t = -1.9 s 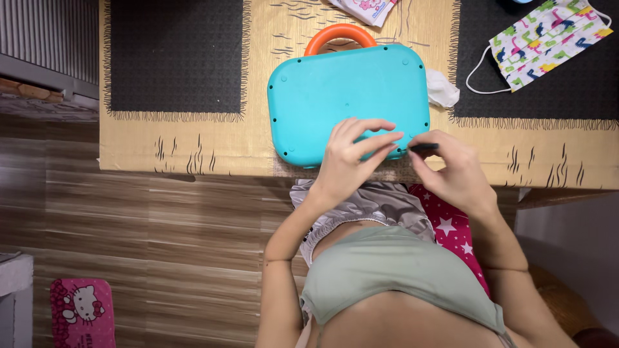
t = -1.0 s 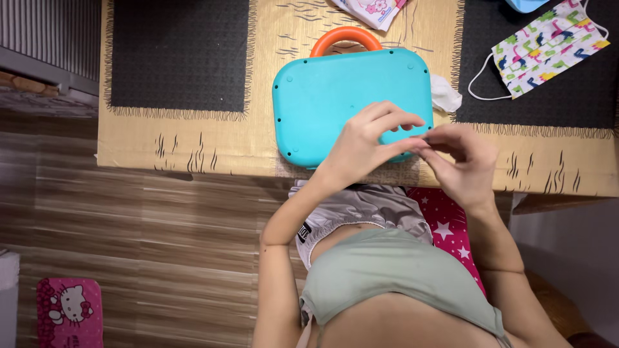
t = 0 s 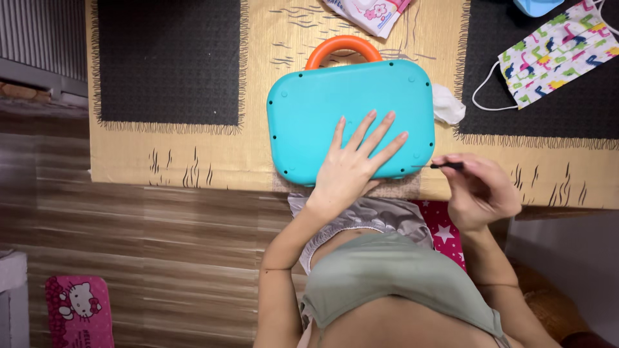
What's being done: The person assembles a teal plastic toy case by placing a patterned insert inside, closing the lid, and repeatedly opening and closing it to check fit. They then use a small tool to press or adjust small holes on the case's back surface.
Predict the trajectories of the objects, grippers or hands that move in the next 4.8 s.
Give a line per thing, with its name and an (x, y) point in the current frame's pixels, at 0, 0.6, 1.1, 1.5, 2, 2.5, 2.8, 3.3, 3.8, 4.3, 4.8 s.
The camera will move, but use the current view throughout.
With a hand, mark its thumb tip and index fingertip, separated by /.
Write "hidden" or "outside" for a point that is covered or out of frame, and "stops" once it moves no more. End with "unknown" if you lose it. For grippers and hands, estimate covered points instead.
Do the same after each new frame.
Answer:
small black screwdriver: (440, 166) (417, 168) (412, 164) (409, 165) (413, 165) (424, 165) (412, 163) (414, 154) (411, 152) (411, 155) (406, 157)
left hand: (378, 184)/(408, 133) (376, 183)/(407, 132) (377, 184)/(407, 132) (378, 185)/(407, 131) (379, 184)/(409, 130) (416, 177)/(429, 159) (418, 171)/(413, 155) (412, 165)/(407, 155) (407, 164)/(415, 151) (408, 169)/(414, 156) (410, 168)/(403, 158)
right hand: (445, 163)/(461, 158) (422, 169)/(430, 162) (412, 171)/(421, 155) (419, 169)/(419, 155) (419, 164)/(423, 158) (421, 168)/(431, 161) (418, 166)/(424, 153) (412, 157)/(423, 144) (419, 158)/(416, 149) (418, 159)/(417, 150) (411, 161)/(416, 151)

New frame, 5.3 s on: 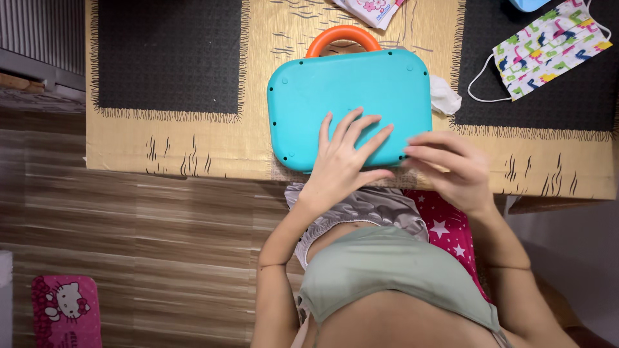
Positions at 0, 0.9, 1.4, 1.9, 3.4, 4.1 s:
small black screwdriver: (407, 157) (413, 153) (407, 157) (415, 155) (420, 148) (416, 152)
left hand: (390, 177)/(391, 126) (362, 151)/(384, 121) (373, 168)/(386, 128) (409, 161)/(416, 151) stops

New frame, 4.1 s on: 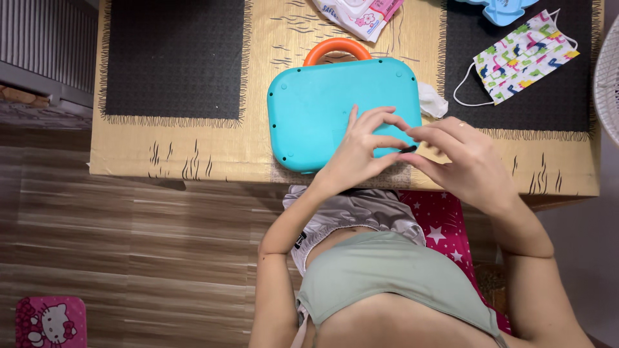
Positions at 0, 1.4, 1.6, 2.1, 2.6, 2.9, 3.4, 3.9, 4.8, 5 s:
small black screwdriver: (408, 149) (430, 147) (417, 154) (406, 157) (408, 154) (404, 159) (404, 157) (404, 147) stops
left hand: (401, 160)/(408, 150) (381, 165)/(384, 113) (369, 152)/(383, 115) (367, 151)/(383, 117) (370, 154)/(383, 117) (375, 160)/(385, 116) (400, 165)/(413, 155) (402, 157)/(409, 145) (402, 158)/(407, 148) (409, 156)/(403, 143)
right hand: (406, 157)/(413, 137) (432, 148)/(451, 145) (424, 155)/(437, 149) (410, 158)/(419, 150) (410, 156)/(422, 147) (399, 164)/(413, 151) (412, 160)/(408, 149) (411, 151)/(410, 136) (408, 154)/(412, 137) (406, 151)/(411, 140)

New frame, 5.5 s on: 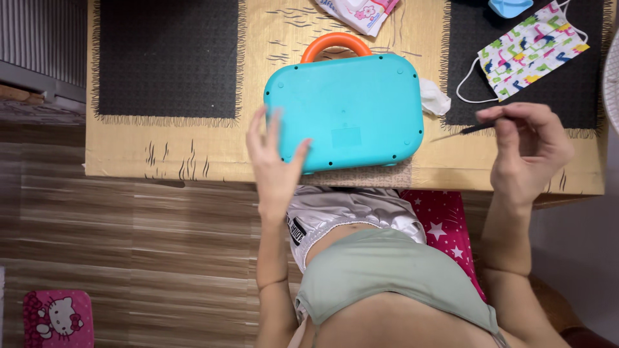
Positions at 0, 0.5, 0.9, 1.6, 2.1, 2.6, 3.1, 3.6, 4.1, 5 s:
small black screwdriver: (469, 130) (428, 143) (429, 145) (430, 149) (421, 149) (405, 161) (395, 159) stops
left hand: (314, 143)/(283, 111) (283, 136)/(260, 114) (288, 137)/(265, 111) (299, 133)/(265, 108) (391, 179)/(380, 143) (387, 171)/(381, 147) (388, 171)/(381, 143) stops
right hand: (495, 117)/(500, 111) (410, 134)/(413, 108) (419, 144)/(440, 100) (412, 142)/(424, 114) (419, 150)/(432, 138) (402, 164)/(418, 157) (397, 157)/(402, 147) (407, 157)/(410, 146) (404, 155)/(407, 147) (410, 155)/(407, 146)

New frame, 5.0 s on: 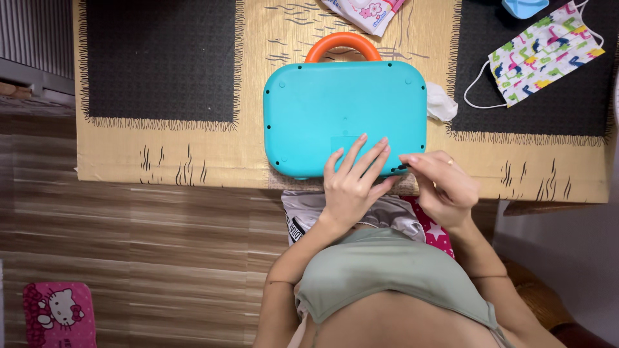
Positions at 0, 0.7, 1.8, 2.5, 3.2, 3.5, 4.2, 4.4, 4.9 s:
left hand: (393, 177)/(387, 150) (401, 174)/(399, 162) (397, 179)/(396, 148) (369, 159)/(388, 130) (367, 159)/(388, 130) (370, 159)/(388, 129) (383, 184)/(391, 141) (395, 177)/(407, 157) (406, 173)/(403, 161)
right hand: (414, 163)/(412, 156) (406, 172)/(406, 159) (403, 164)/(406, 154) (420, 171)/(424, 165) (402, 167)/(412, 158) (403, 169)/(411, 158) (407, 165)/(409, 154) (404, 170)/(410, 164) (405, 171)/(411, 158)

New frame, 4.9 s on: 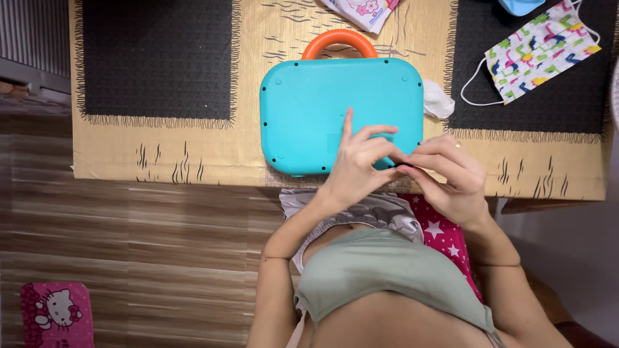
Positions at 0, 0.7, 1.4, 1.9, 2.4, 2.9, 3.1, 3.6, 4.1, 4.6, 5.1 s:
teal toy case with orange handle: (341, 116) (341, 116) (341, 116) (341, 113) outside outside outside outside outside outside hidden
small black screwdriver: (399, 164) (398, 166) (401, 165) (429, 139) hidden hidden hidden hidden outside outside hidden
left hand: (404, 171)/(400, 160) (399, 174)/(406, 154) (392, 169)/(394, 145) (273, 126)/(258, 109) outside outside outside outside outside outside (448, 75)/(449, 63)
right hand: (402, 169)/(408, 156) (402, 167)/(404, 157) (402, 166)/(414, 158) (409, 136)/(415, 118) outside outside outside outside outside outside (449, 87)/(455, 59)

